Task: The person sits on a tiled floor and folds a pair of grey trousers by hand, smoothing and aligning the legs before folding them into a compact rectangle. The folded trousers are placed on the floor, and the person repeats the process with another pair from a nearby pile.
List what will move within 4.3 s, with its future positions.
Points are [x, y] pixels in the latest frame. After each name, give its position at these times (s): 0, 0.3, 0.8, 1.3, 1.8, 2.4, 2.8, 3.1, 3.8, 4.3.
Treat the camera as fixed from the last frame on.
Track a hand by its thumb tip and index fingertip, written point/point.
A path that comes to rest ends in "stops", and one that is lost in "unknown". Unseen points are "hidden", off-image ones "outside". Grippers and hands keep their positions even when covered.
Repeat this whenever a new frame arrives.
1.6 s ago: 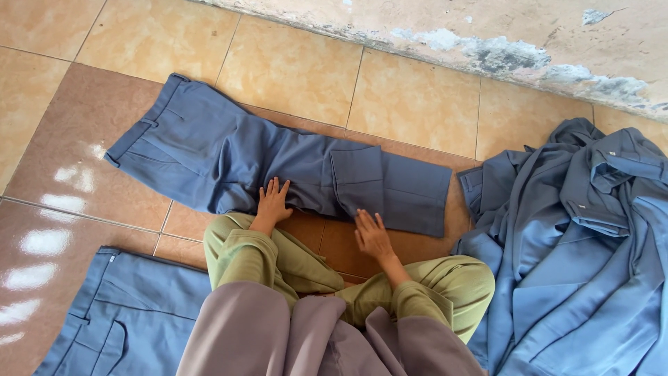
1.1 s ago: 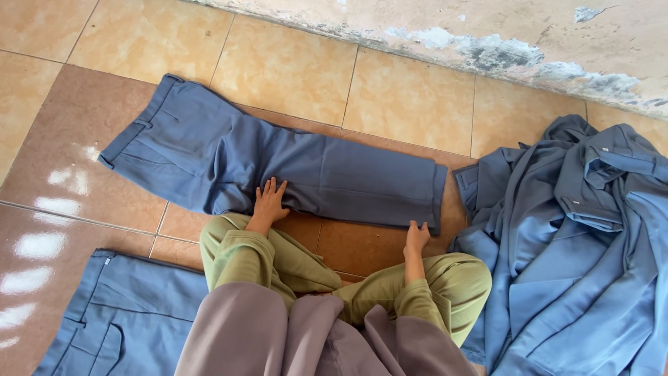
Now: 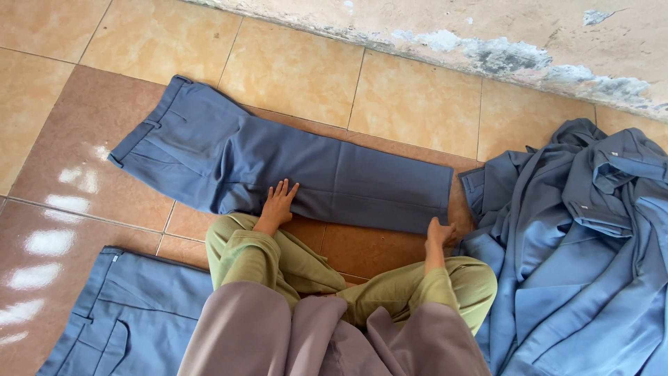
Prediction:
grey-blue trousers: [278, 163] [279, 162] [293, 173] [292, 173] [288, 170] [279, 165] [268, 164] [265, 162] [280, 165] [364, 182]
left hand: [288, 213]/[297, 183] [287, 214]/[296, 183] [309, 225]/[322, 194] [341, 228]/[354, 205] [369, 208]/[368, 210] [353, 198]/[349, 193] [293, 174]/[289, 168] [269, 189]/[260, 179] [290, 198]/[280, 179] [298, 195]/[291, 179]
right hand: [437, 218]/[457, 225] [434, 216]/[445, 219] [492, 201]/[494, 207] [442, 205]/[447, 196] [386, 216]/[390, 208] [386, 214]/[390, 211] [394, 215]/[399, 210] [379, 215]/[383, 213] [395, 213]/[397, 206] [502, 214]/[505, 215]

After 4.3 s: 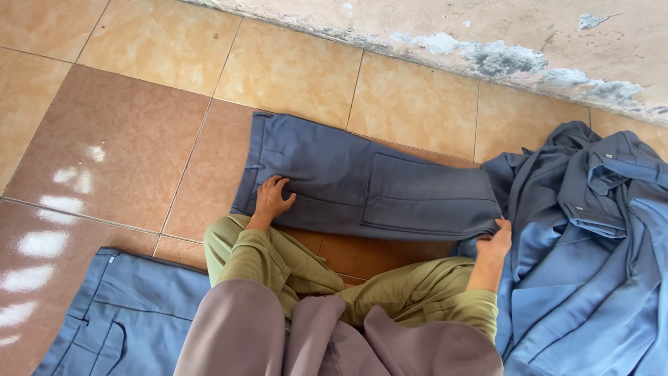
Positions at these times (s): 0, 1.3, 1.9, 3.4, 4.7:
grey-blue trousers: [360, 183] [332, 179] [324, 178] [331, 176] [348, 179]
left hand: [294, 195]/[288, 179] [371, 213]/[365, 211] [305, 191]/[300, 191] [308, 223]/[334, 206] [315, 190]/[315, 174]
right hand: [497, 216]/[500, 216] [365, 221]/[367, 216] [368, 220]/[384, 206] [341, 244]/[343, 245] [373, 233]/[375, 233]

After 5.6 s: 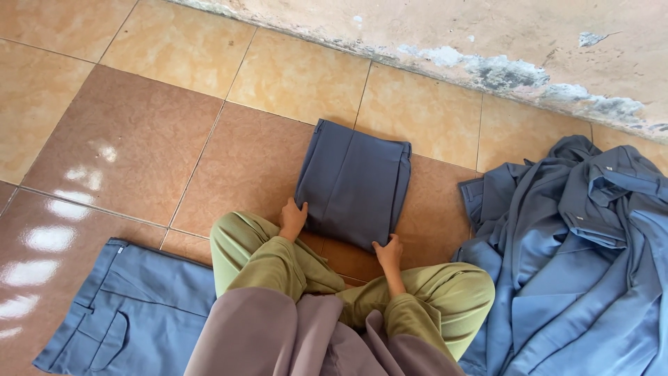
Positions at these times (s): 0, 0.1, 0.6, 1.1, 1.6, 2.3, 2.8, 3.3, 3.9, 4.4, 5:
grey-blue trousers: [354, 185] [354, 184] [359, 186] [362, 192] [359, 191] [359, 188] [359, 191] [359, 191] [359, 192] [359, 191] [371, 191]
left hand: [305, 203]/[294, 202] [307, 203]/[297, 203] [312, 205]/[304, 196] [319, 205]/[314, 201] [323, 212]/[315, 203] [329, 205]/[321, 215] [321, 208]/[313, 209] [318, 209]/[310, 212] [318, 205]/[310, 212] [306, 211]/[298, 194] [354, 253]/[363, 210]
right hand: [374, 241]/[392, 235] [374, 240]/[393, 229] [386, 240]/[403, 229] [407, 224]/[427, 214] [387, 229]/[397, 226] [385, 226]/[390, 227] [388, 225]/[395, 228] [384, 231]/[394, 228] [385, 226]/[392, 226] [393, 223]/[410, 221] [404, 212]/[414, 198]

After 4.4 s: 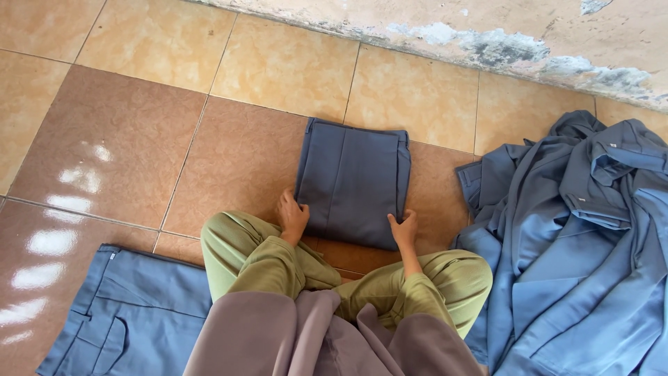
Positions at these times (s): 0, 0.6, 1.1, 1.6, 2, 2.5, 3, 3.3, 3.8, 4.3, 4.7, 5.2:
grey-blue trousers: [353, 183] [365, 182] [390, 166] [374, 179] [377, 180] [356, 182] stops
left hand: [300, 205]/[290, 189] [351, 246]/[358, 202] [383, 233]/[376, 211] [327, 199]/[320, 191] [332, 209]/[323, 205] [313, 211]/[302, 207] [296, 193]/[297, 196] [298, 191]/[296, 193] [302, 194]/[300, 197] [299, 193]/[298, 196] [306, 196]/[297, 197] [309, 203]/[293, 200]
right hand: [390, 214]/[407, 211] [399, 203]/[409, 188] [328, 195]/[332, 168] [396, 203]/[401, 198] [412, 222]/[426, 217] [393, 222]/[403, 216] [403, 213]/[405, 214] [408, 215]/[410, 217] [405, 208]/[408, 208] [409, 213]/[410, 216] [402, 220]/[408, 221] [399, 224]/[410, 224]

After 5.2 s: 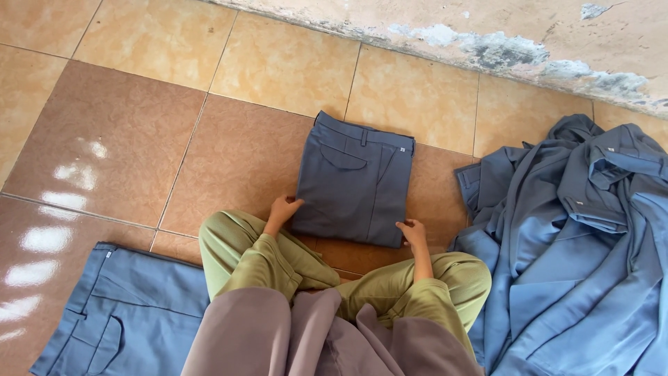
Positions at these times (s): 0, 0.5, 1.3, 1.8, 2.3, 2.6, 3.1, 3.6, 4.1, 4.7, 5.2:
grey-blue trousers: [352, 182] [353, 181] [355, 179] [355, 180] [354, 180] [355, 179] [354, 186] [353, 191] [356, 193] [366, 201] [361, 185]
left hand: [306, 200]/[290, 197] [307, 197]/[295, 192] [321, 209]/[308, 202] [319, 205]/[306, 204] [328, 211]/[312, 203] [318, 206]/[308, 203] [312, 209]/[303, 209] [306, 192]/[300, 190] [318, 189]/[306, 186] [330, 174]/[326, 179] [291, 170]/[304, 167]
right hand: [395, 223]/[407, 222] [397, 219]/[403, 218] [394, 211]/[400, 212] [387, 219]/[396, 222] [385, 221]/[397, 219] [387, 228]/[395, 222] [382, 227]/[391, 228] [400, 214]/[407, 217] [387, 214]/[393, 212] [404, 196]/[414, 201] [415, 182]/[425, 175]

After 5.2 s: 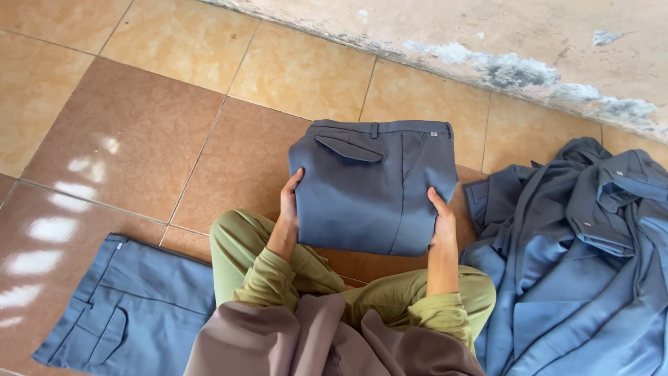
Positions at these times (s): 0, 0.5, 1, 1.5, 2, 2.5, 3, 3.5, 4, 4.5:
grey-blue trousers: [372, 188] [285, 193] [174, 237] [43, 312] [128, 318] [140, 318] [133, 314] [115, 319] [137, 316] [135, 314]
left hand: [304, 171]/[316, 168] [202, 205]/[221, 196] [82, 292]/[107, 272] outside [129, 373]/outside [129, 368]/[132, 371] [119, 361]/[123, 366] [71, 360]/[82, 358] [98, 360]/[107, 360] [66, 356]/[80, 358]
right hand: [425, 188]/[434, 182] [344, 178]/[355, 169] [232, 197]/[224, 186] [110, 234]/[106, 224] [190, 278]/[192, 269] [200, 277]/[211, 264] [187, 277]/[189, 260] [165, 273]/[164, 258] [189, 267]/[194, 260] [196, 274]/[202, 251]

